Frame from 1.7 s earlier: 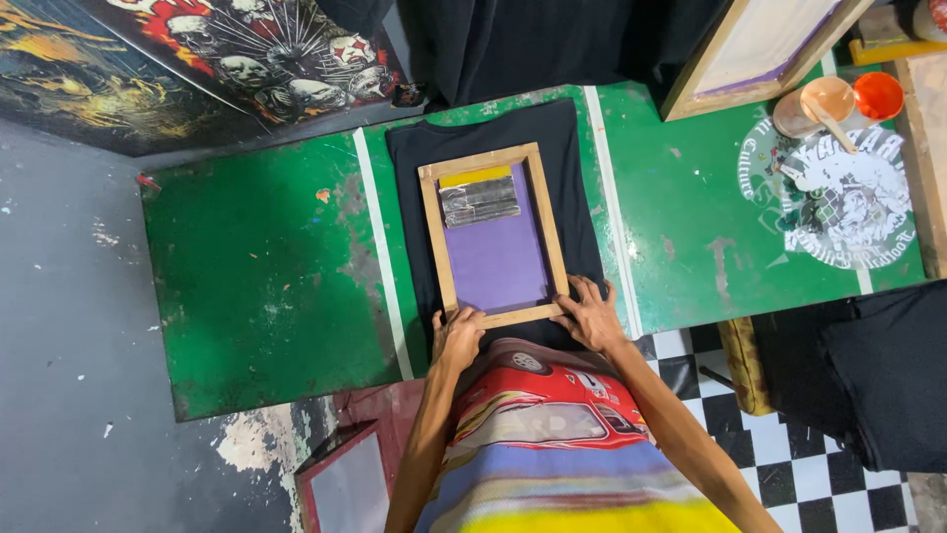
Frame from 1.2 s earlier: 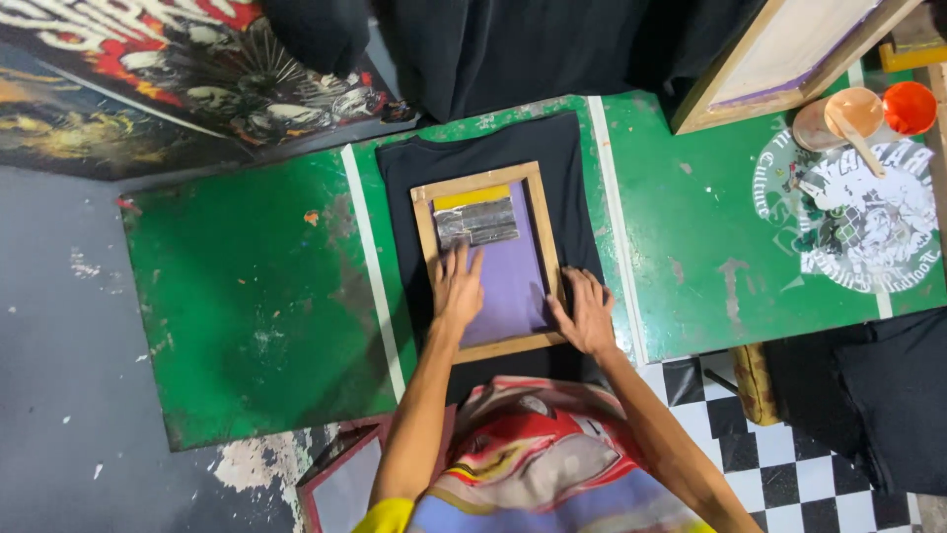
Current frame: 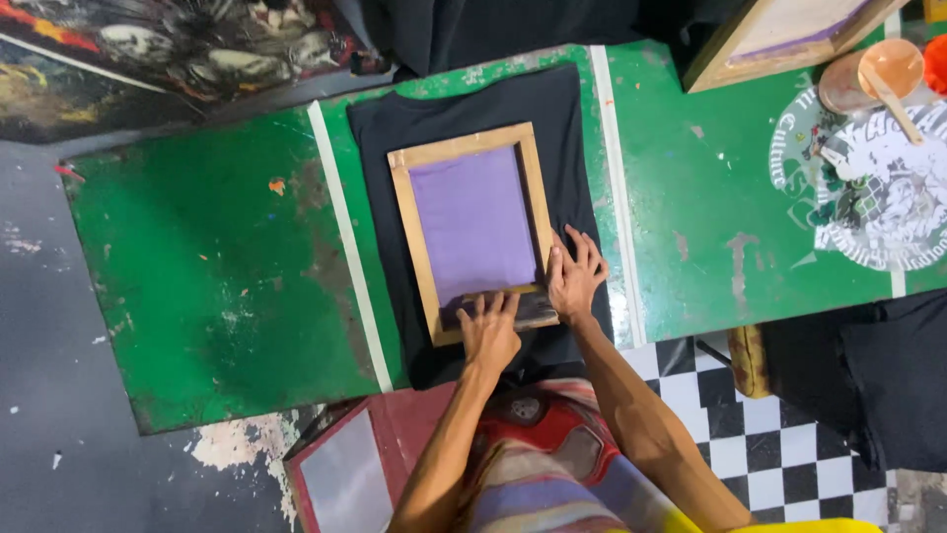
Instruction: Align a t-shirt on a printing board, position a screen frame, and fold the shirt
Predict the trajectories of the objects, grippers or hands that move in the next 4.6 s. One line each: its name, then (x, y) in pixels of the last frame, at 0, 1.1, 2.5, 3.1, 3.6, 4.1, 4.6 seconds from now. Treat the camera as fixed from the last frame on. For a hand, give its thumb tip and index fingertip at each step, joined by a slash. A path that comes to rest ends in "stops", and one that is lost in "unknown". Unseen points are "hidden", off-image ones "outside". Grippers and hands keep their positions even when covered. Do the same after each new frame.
metal squeegee with yellow blade: (500, 308) (502, 286) (480, 193) (480, 205) (500, 297) (464, 194) (458, 198)
left hand: (506, 330)/(515, 291) (507, 311)/(509, 262) (478, 217)/(483, 177) (484, 233)/(487, 190) (501, 321)/(510, 280) (465, 223)/(472, 179) (478, 305)/(465, 268)
right hand: (555, 251)/(550, 232) (555, 248)/(550, 229) (553, 251)/(546, 233) (552, 251)/(546, 235) (553, 252)/(547, 235) (549, 255)/(545, 238) (534, 272)/(552, 239)

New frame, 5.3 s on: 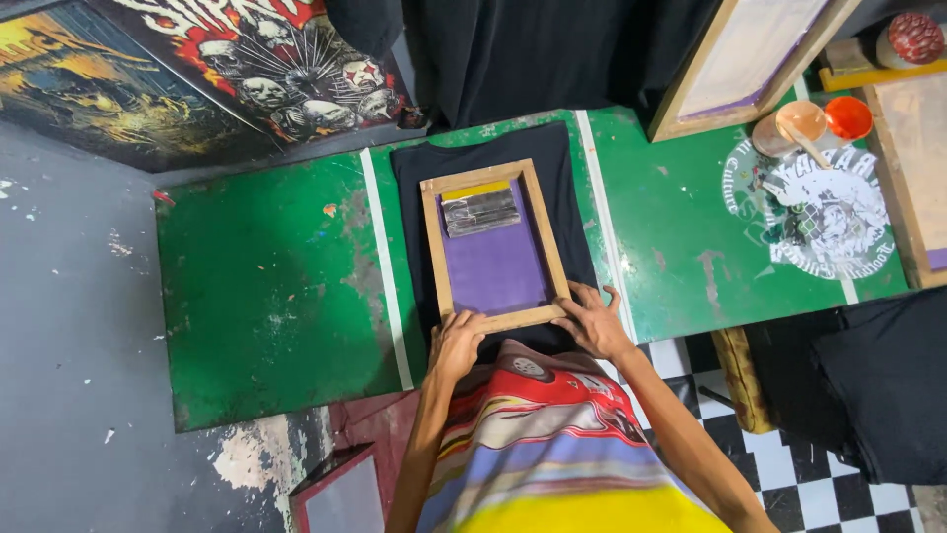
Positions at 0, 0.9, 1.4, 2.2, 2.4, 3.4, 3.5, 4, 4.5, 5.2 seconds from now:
small wooden screen frame with purple mesh: (496, 247) (490, 246) (473, 244) (504, 251) (561, 255) (672, 244) (678, 241) (674, 201) stops
black t-shirt: (497, 249) (497, 249) (497, 249) (497, 249) (497, 249) (497, 249) (497, 249) (497, 249) (458, 230) (479, 232)
left hand: (484, 336)/(485, 317) (479, 337)/(480, 317) (463, 308)/(465, 297) (456, 265)/(441, 266) (515, 269)/(497, 269) (630, 247)/(604, 241) (632, 249)/(603, 244) (500, 265)/(484, 258) (399, 274)/(389, 265) (388, 274)/(388, 269)
right hand: (554, 321)/(555, 304) (549, 324)/(551, 306) (522, 302)/(534, 272) (554, 236)/(565, 223) (616, 238)/(625, 227) (728, 233)/(746, 222) (730, 234)/(752, 222) (593, 252)/(591, 256) (546, 237)/(566, 237) (589, 240)/(587, 243)

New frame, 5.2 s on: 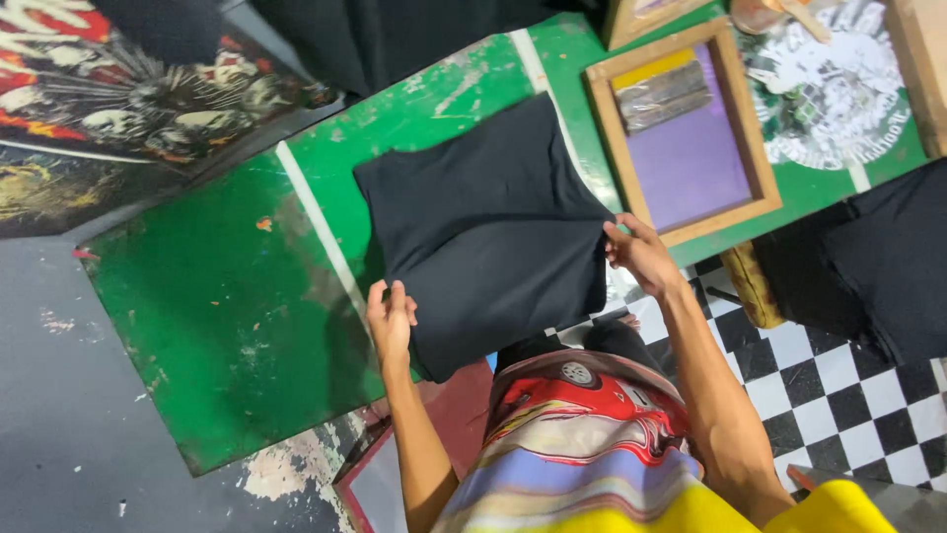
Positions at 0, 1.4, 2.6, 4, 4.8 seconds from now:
black t-shirt: (485, 237) outside hidden hidden hidden
stack of black t-shirts: (891, 266) hidden outside (594, 423) (201, 364)
left hand: (396, 286)/(395, 280) (932, 329)/(936, 318) (916, 350)/(921, 359) (512, 405)/(513, 388) (417, 345)/(424, 335)
right hand: (607, 225)/(605, 228) outside outside (665, 354)/(643, 334) (391, 304)/(379, 294)

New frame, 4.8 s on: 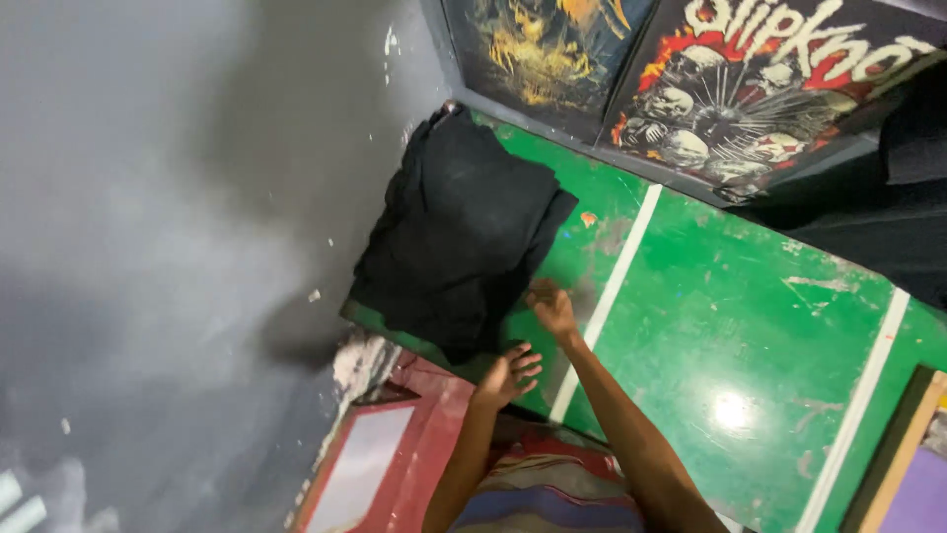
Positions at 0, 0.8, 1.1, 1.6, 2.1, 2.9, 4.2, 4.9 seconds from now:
black t-shirt: hidden (462, 286) (503, 283) (625, 375) (676, 400) (714, 382) (737, 370) (734, 359)
left hand: (523, 350)/(529, 347) (500, 324)/(508, 333) (497, 313)/(501, 319) (548, 337)/(547, 334) (602, 354)/(589, 348) (711, 369)/(729, 316) (716, 345)/(704, 333) (711, 343)/(720, 330)
right hand: (532, 301)/(528, 284) (489, 284)/(492, 282) (500, 356)/(508, 348) (661, 360)/(690, 346) (794, 411)/(776, 409) (728, 375)/(726, 386) (737, 397)/(731, 403) (747, 388)/(743, 401)

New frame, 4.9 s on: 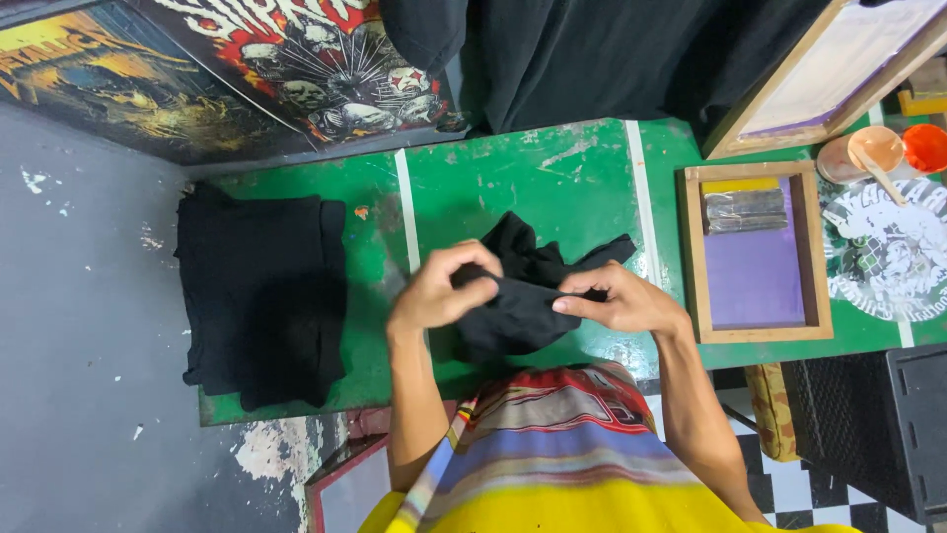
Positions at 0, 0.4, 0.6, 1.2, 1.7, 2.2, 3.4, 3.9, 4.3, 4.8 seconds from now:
black t-shirt: (528, 289) (528, 287) (527, 288) (526, 291) (541, 272) (527, 278) (541, 256) (540, 264) stops
left hand: (499, 291)/(500, 276) (510, 311)/(513, 288) (514, 304)/(510, 306) (519, 257)/(512, 238) (504, 281)/(498, 277) (491, 265)/(499, 278) (501, 288)/(502, 285) (484, 306)/(488, 303) (452, 306)/(443, 299) (476, 314)/(481, 294)
right hand: (555, 304)/(561, 315) (556, 307)/(552, 312) (547, 308)/(545, 313) (531, 284)/(538, 298) (578, 253)/(577, 256) (619, 204)/(605, 227) (525, 304)/(532, 286) (532, 297)/(552, 282) (556, 299)/(561, 290) (605, 291)/(600, 278)

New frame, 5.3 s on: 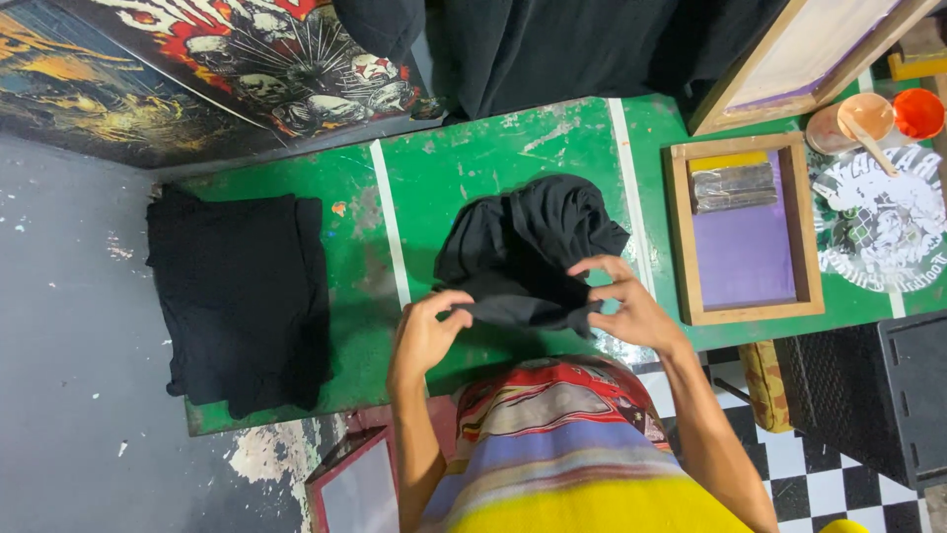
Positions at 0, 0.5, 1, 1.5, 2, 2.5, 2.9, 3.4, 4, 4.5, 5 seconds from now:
black t-shirt: (533, 252) (537, 246) (542, 246) (544, 246) (536, 247) (537, 253) (529, 252) (535, 257) (542, 255) (532, 227) (525, 218)
left hand: (462, 310)/(469, 300) (502, 291)/(496, 297) (512, 294)/(517, 310) (506, 301)/(493, 292) (487, 300)/(460, 266) (539, 305)/(540, 299) (537, 290)/(543, 284) (543, 295)/(533, 308) (511, 276)/(516, 269) (540, 292)/(542, 280) (517, 295)/(516, 277)
right hand: (584, 317)/(583, 311) (521, 296)/(544, 314) (499, 288)/(551, 283) (552, 278)/(565, 267) (570, 271)/(565, 259) (540, 298)/(540, 287) (546, 304)/(560, 309) (559, 291)/(555, 297) (637, 223)/(629, 219) (542, 265)/(575, 236) (570, 260)/(567, 249)

